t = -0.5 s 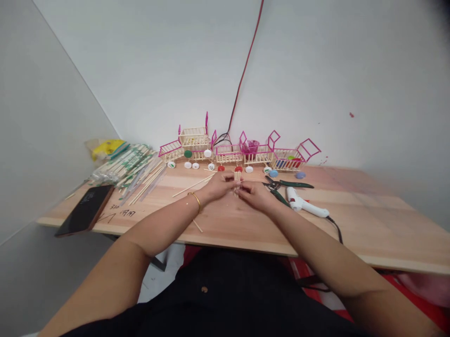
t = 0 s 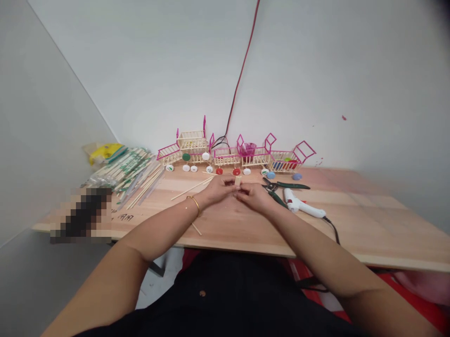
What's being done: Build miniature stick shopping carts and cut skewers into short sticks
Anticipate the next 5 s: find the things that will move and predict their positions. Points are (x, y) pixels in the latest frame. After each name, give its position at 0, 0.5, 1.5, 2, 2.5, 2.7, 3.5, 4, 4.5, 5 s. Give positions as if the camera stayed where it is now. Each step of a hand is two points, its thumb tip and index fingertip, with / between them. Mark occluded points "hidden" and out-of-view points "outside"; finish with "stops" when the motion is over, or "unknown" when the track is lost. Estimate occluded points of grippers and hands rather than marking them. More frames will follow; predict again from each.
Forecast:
pair of short wooden sticks: (236, 185) (235, 186) (234, 186) (226, 197) (218, 196) stops
left hand: (241, 188)/(240, 189) (240, 187)/(235, 189) (242, 185)/(236, 188) (233, 195)/(231, 195) (213, 174)/(214, 175) (211, 175)/(212, 177) (236, 188)/(235, 188) (236, 194)/(233, 194) (237, 189)/(236, 193) (238, 187)/(236, 190)

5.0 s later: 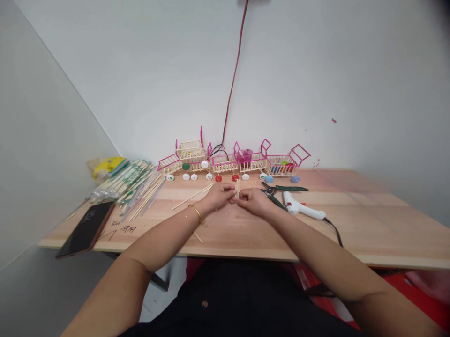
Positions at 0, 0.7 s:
left hand: (237, 193)/(236, 196) (235, 185)/(234, 186)

